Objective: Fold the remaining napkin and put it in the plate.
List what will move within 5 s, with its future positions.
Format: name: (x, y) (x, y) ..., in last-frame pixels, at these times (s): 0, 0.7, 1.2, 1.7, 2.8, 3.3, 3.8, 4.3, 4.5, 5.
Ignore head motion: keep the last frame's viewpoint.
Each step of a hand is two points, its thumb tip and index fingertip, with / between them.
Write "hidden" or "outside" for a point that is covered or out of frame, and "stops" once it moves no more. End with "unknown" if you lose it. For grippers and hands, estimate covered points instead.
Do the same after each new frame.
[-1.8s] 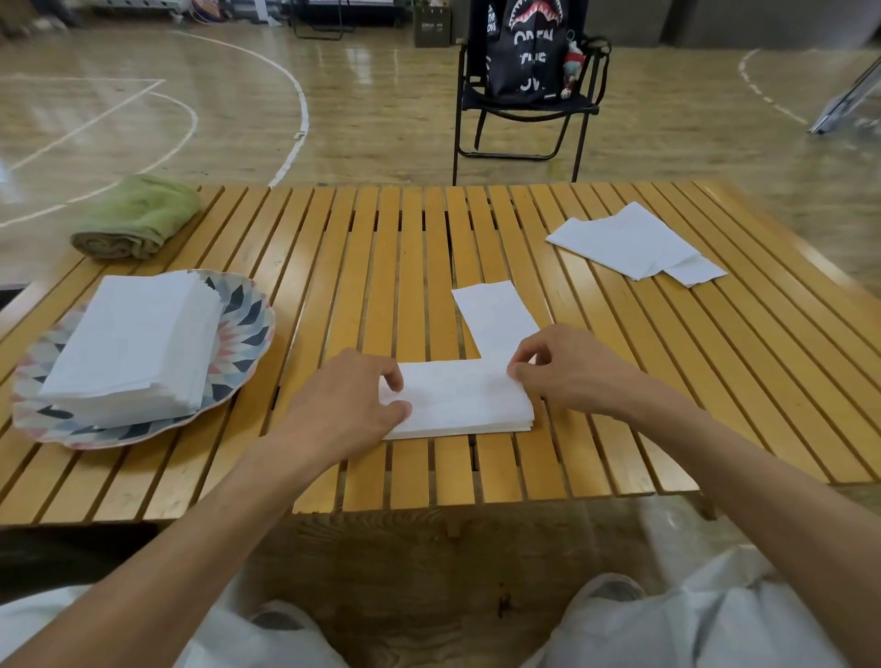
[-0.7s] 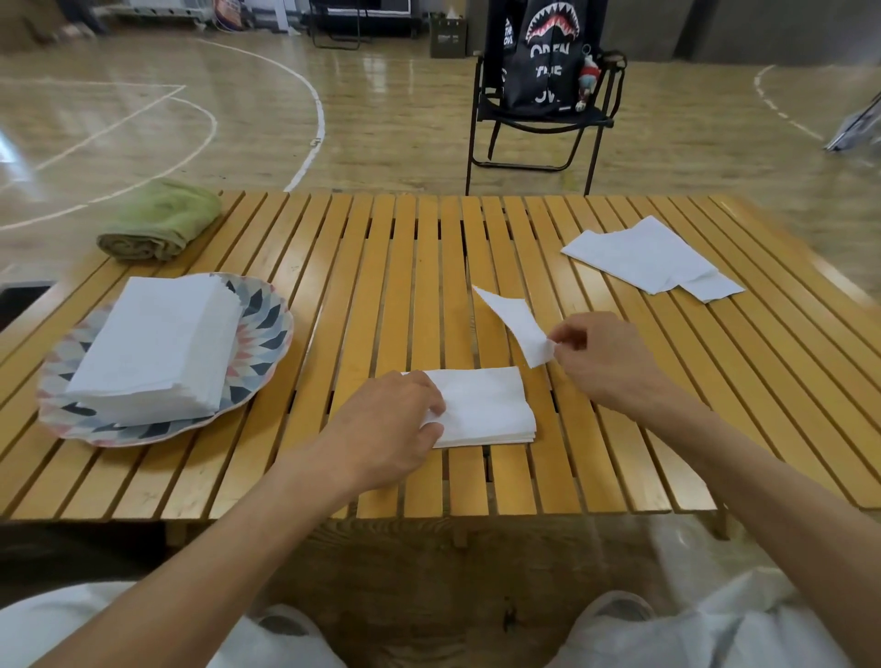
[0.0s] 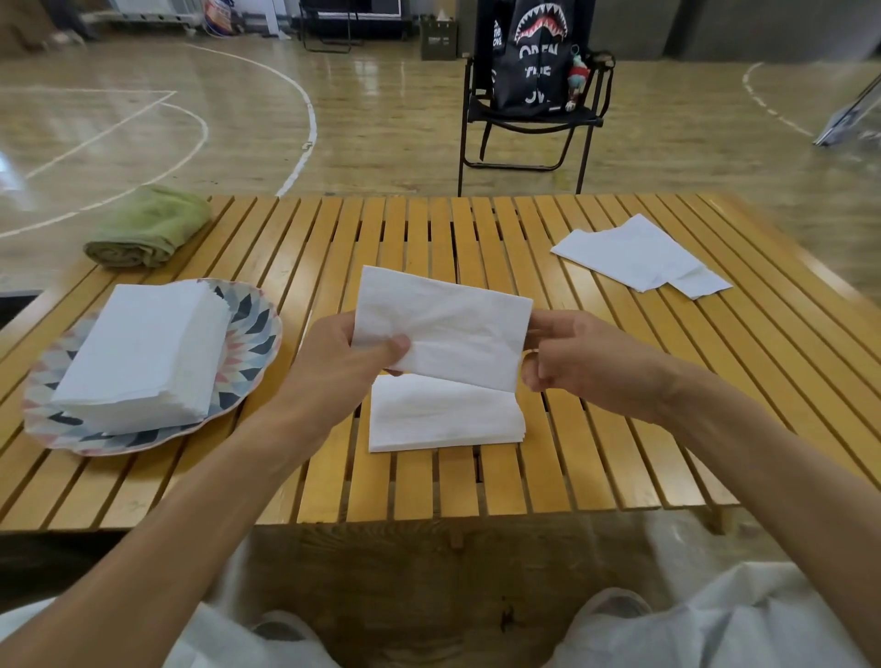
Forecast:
white paper napkin: (443, 328) (448, 392) (446, 406) (461, 399) (461, 399) (461, 399) (461, 399) (461, 399) (461, 399) hidden
white paper napkin: (651, 251) (651, 251) (651, 251) (651, 251) (573, 361) (570, 318) (514, 374) (435, 363) (434, 390) (421, 420)
left hand: (403, 331)/(404, 324) (384, 386)/(368, 415) (398, 385)/(392, 365) (437, 415)/(456, 376) (433, 414)/(442, 385) (435, 387)/(437, 350) (439, 330)/(443, 315) (376, 322)/(386, 337) (377, 358)/(376, 375) (376, 393)/(366, 397)
right hand: (530, 374)/(482, 341) (502, 365)/(519, 392) (492, 371)/(501, 361) (529, 350)/(527, 327) (619, 367)/(605, 365) (588, 303)/(582, 316) (514, 353)/(525, 378) (493, 361)/(484, 359) (493, 391)/(495, 374) (483, 415)/(491, 393)

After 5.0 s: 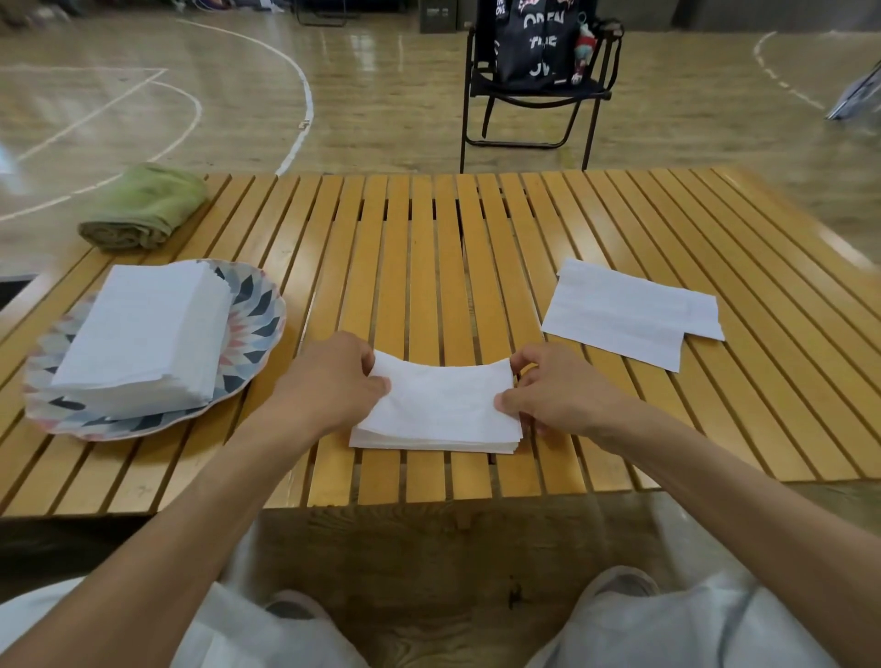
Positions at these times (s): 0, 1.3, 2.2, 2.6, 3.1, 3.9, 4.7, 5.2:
white paper napkin: (617, 313) (603, 295) (550, 396) (446, 329) (481, 331) (466, 319) (467, 325) (452, 379)
left hand: (385, 375)/(375, 379) (450, 415)/(463, 374) (498, 355)/(503, 333) (405, 276)/(426, 288) (412, 295)/(433, 296) (412, 301)/(397, 252) (401, 315)/(405, 312) (394, 366)/(407, 357)
right hand: (495, 396)/(502, 374) (626, 308)/(615, 295) (550, 312)/(525, 301) (574, 256)/(509, 297) (536, 296)/(515, 287) (531, 317)/(527, 304) (531, 327)/(523, 320) (505, 367)/(499, 354)

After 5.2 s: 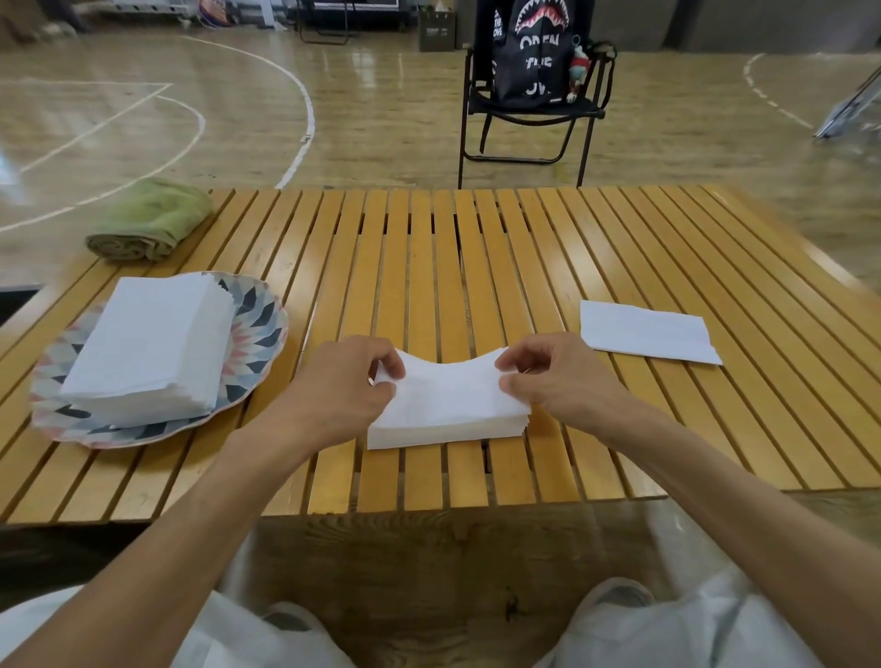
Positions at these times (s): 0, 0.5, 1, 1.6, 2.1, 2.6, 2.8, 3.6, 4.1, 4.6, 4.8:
stack of white napkins: (446, 431) (446, 431) (446, 431) (446, 431) (446, 431) (446, 431) (446, 431) (446, 431) (458, 404) (453, 436) (451, 450)
white paper napkin: (648, 332) (648, 332) (648, 332) (571, 315) (482, 349) (478, 321) (464, 348) (448, 393) (455, 400) hidden hidden
left hand: (392, 377)/(406, 368) (396, 392)/(398, 369) (430, 413)/(451, 385) (436, 395)/(454, 361) (470, 348)/(476, 326) (403, 299)/(407, 293) (394, 327)/(388, 315) (377, 375)/(370, 338) (404, 371)/(386, 328) (442, 400)/(428, 370) (449, 419)/(439, 394)
right hand: (501, 378)/(495, 365) (503, 381)/(498, 361) (519, 369)/(516, 351) (579, 318)/(571, 311) (494, 341)/(477, 308) (545, 324)/(542, 315) (528, 336)/(528, 320) (507, 360)/(520, 339) (527, 348)/(534, 322) (490, 395)/(500, 394) (484, 415)/(495, 405)

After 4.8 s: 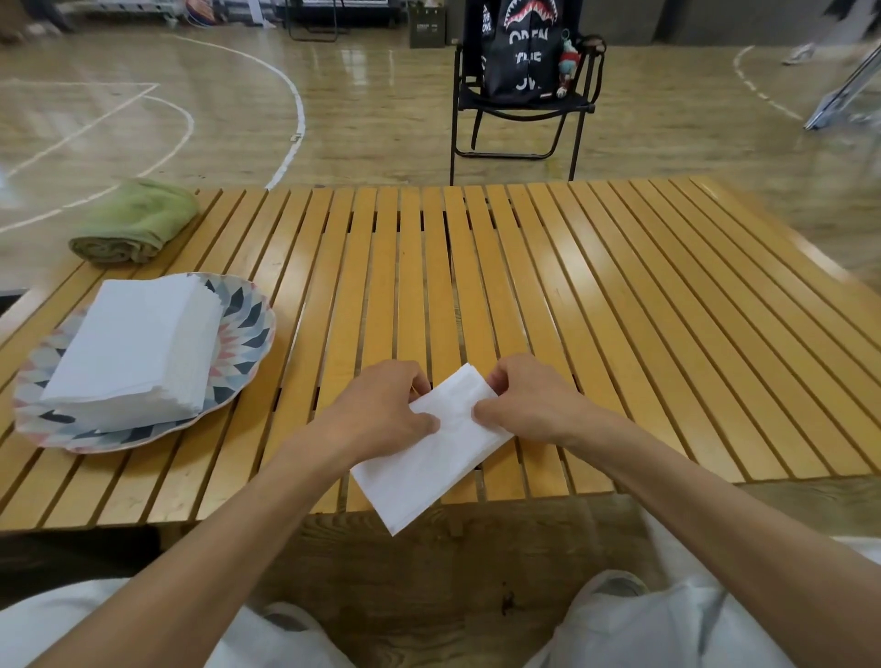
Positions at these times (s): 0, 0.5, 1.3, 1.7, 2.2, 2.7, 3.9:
stack of white napkins: (432, 448) (433, 449) (466, 355) (466, 355) (293, 269) (19, 302) (70, 339)
left hand: (439, 416)/(429, 392) (442, 420)/(431, 394) (439, 342)/(442, 310) (439, 354)/(444, 310) (302, 269)/(290, 244) (74, 296)/(41, 264) (126, 318)/(122, 278)
right hand: (474, 411)/(485, 401) (456, 414)/(472, 392) (473, 342)/(457, 312) (479, 365)/(442, 322) (371, 273)/(364, 279) (149, 294)/(165, 301) (142, 322)/(172, 282)

